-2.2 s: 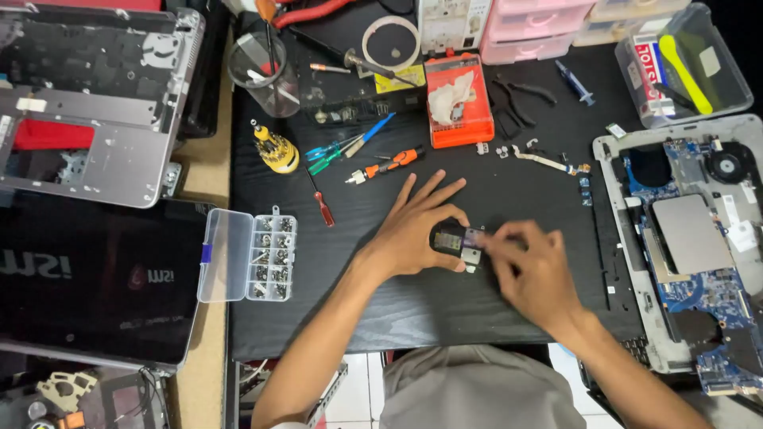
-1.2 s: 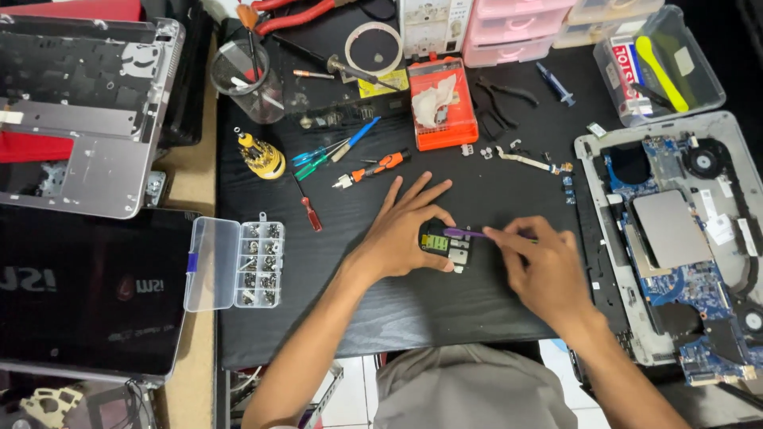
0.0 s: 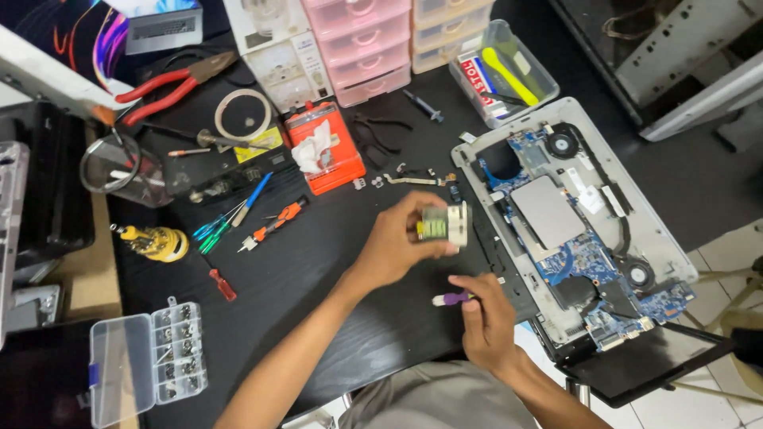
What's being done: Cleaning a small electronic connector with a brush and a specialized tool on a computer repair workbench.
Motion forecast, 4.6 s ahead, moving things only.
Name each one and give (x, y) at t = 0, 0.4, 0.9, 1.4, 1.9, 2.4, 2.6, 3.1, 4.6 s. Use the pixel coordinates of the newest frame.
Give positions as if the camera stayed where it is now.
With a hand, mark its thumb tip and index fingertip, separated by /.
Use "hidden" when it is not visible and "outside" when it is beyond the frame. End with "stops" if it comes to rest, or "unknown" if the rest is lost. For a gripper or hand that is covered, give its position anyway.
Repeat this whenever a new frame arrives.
purple toothbrush: (472, 296) (467, 295) (464, 292) (464, 291) (462, 291) (459, 285) (437, 278) (403, 271) (397, 262)
black module with green label: (441, 225) (488, 162) stops
small silver-white connector: (467, 137) (467, 137) (467, 137) (467, 137) (464, 139) (406, 260) (368, 270) (339, 278) (343, 285)
left hand: (453, 253)/(443, 211) (495, 181)/(490, 145) (471, 148)/(478, 133) (443, 136)/(455, 139) (455, 139)/(458, 139) (404, 261)/(412, 263) (364, 273)/(372, 271) (335, 289)/(344, 273) (336, 285)/(333, 289)
right hand: (473, 303)/(454, 281) (470, 301)/(453, 278) (469, 299)/(452, 276) (469, 298)/(453, 276) (466, 296)/(451, 276) (464, 293)/(450, 272) (444, 286)/(434, 265) (413, 274)/(405, 265) (406, 264)/(398, 262)

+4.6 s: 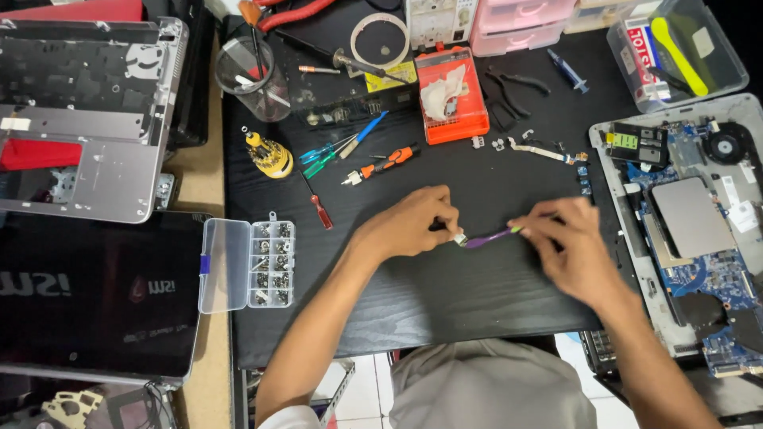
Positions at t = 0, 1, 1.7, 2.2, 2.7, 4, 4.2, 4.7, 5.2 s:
purple toothbrush: (515, 229) (507, 217) (509, 212) (516, 209) (515, 222) (504, 229) (496, 235) (498, 235) (510, 222)
left hand: (449, 236)/(446, 239) (452, 242)/(446, 245) (453, 243)/(447, 244) (464, 247)/(439, 239) (458, 250)/(457, 232) (452, 243)/(447, 243) stops
right hand: (526, 233)/(518, 229) (523, 213)/(511, 216) (526, 210)/(512, 213) (539, 202)/(513, 205) (527, 225)/(516, 222) (527, 228)/(507, 229) (516, 232)/(495, 235) (519, 233)/(496, 241) (538, 224)/(512, 225)

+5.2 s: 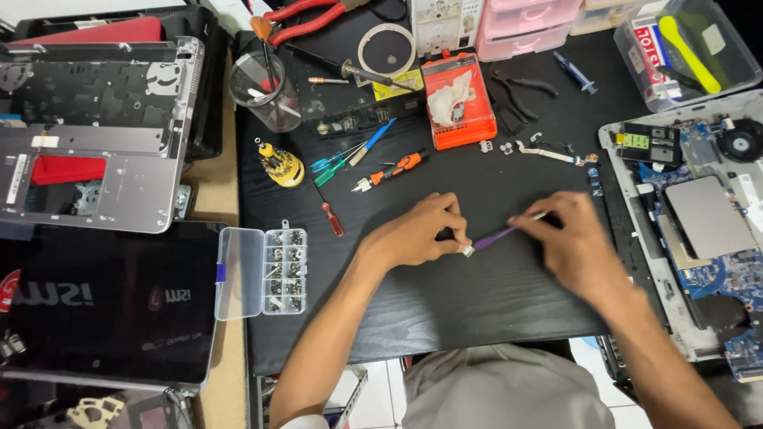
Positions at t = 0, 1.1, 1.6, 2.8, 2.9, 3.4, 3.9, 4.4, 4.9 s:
purple toothbrush: (517, 226) (508, 231) (510, 222) (522, 222) (516, 225) (505, 231) (509, 228) (526, 240) (516, 247)
left hand: (460, 248)/(455, 251) (459, 248)/(455, 250) (457, 246)/(449, 248) (457, 244)/(467, 235) (458, 242)/(465, 235) (458, 245)/(467, 231) (459, 251)/(466, 234) (456, 243)/(468, 238) (470, 246)/(464, 226)
right hand: (546, 227)/(520, 229) (533, 231)/(503, 234) (536, 217)/(509, 220) (545, 222)/(521, 219) (538, 225)/(515, 221) (524, 230)/(501, 230) (528, 228)/(504, 224) (550, 251)/(525, 233) (542, 250)/(515, 245)

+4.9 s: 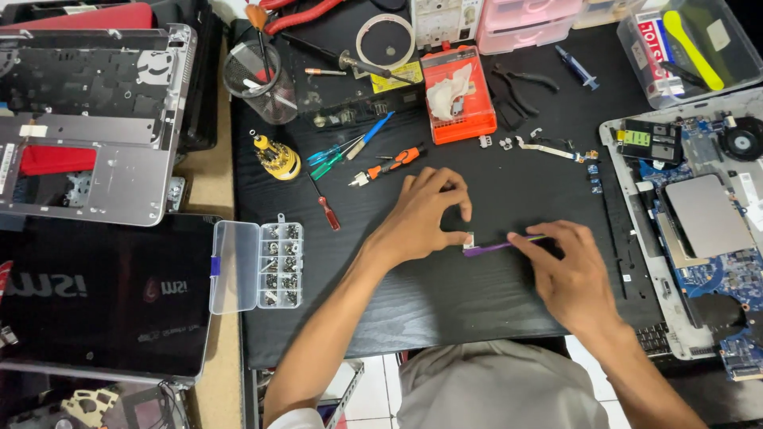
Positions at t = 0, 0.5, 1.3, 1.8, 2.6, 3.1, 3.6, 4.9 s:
purple toothbrush: (515, 243) (515, 242) (512, 241) (514, 235) (503, 242) (532, 231) (515, 240) (530, 233)
left hand: (468, 242)/(463, 222) (471, 242)/(489, 239) (472, 248)/(473, 243) (472, 252)/(469, 246) (470, 255)/(470, 246) (467, 259)/(462, 246) (465, 261)/(478, 246) (472, 248)/(449, 243)
right hand: (541, 246)/(514, 241) (527, 246)/(507, 241) (526, 244)/(503, 241) (529, 236)/(502, 235) (515, 247)/(493, 246) (524, 249)/(524, 225) (501, 247)/(501, 241) (521, 235)/(522, 228)

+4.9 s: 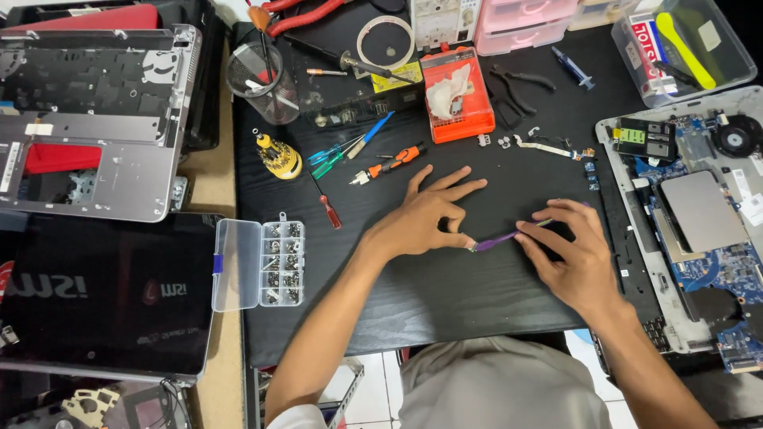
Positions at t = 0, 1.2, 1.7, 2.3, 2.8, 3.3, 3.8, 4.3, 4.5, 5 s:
purple toothbrush: (528, 229) (524, 214) (516, 212) (521, 211) (522, 210) (518, 215) (510, 223) (508, 227) (510, 225) (514, 223)
left hand: (472, 244)/(449, 240) (473, 246)/(456, 232) (475, 247)/(457, 233) (474, 247)/(457, 232) (474, 247)/(457, 232) (474, 247)/(457, 232) (473, 247)/(456, 232) (472, 247)/(456, 231) (472, 248)/(456, 232) (472, 246)/(464, 232)
right hand: (520, 231)/(521, 224) (523, 220)/(515, 222) (515, 219)/(503, 224) (518, 221)/(508, 223) (522, 215)/(511, 218) (513, 224)/(503, 227) (505, 234)/(495, 238) (503, 237)/(492, 240) (505, 234)/(495, 237) (509, 233)/(498, 237)

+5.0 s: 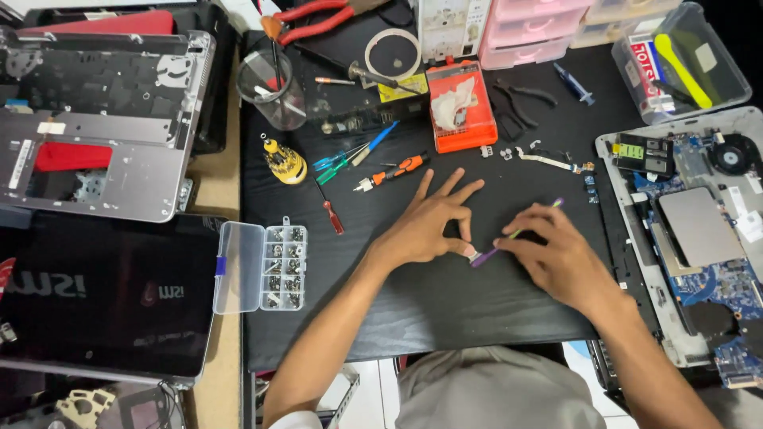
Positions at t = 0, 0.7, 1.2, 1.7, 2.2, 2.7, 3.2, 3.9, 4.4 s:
purple toothbrush: (515, 234) (539, 234) (522, 229) (520, 229) (518, 230) (533, 223) (542, 244) (537, 243) (523, 247)
left hand: (472, 256)/(465, 242) (469, 259)/(489, 244) (473, 257)/(481, 244) (469, 253)/(475, 244) (470, 255)/(474, 244) (468, 256)/(473, 244) (485, 247)/(478, 237) (480, 252)/(486, 188) (480, 253)/(486, 185)
right hand: (510, 244)/(499, 247) (532, 249)/(519, 241) (517, 238)/(506, 240) (514, 239)/(505, 242) (511, 238)/(500, 239) (527, 229)/(515, 228) (535, 247)/(521, 245) (530, 251)/(515, 250) (518, 255)/(504, 256)

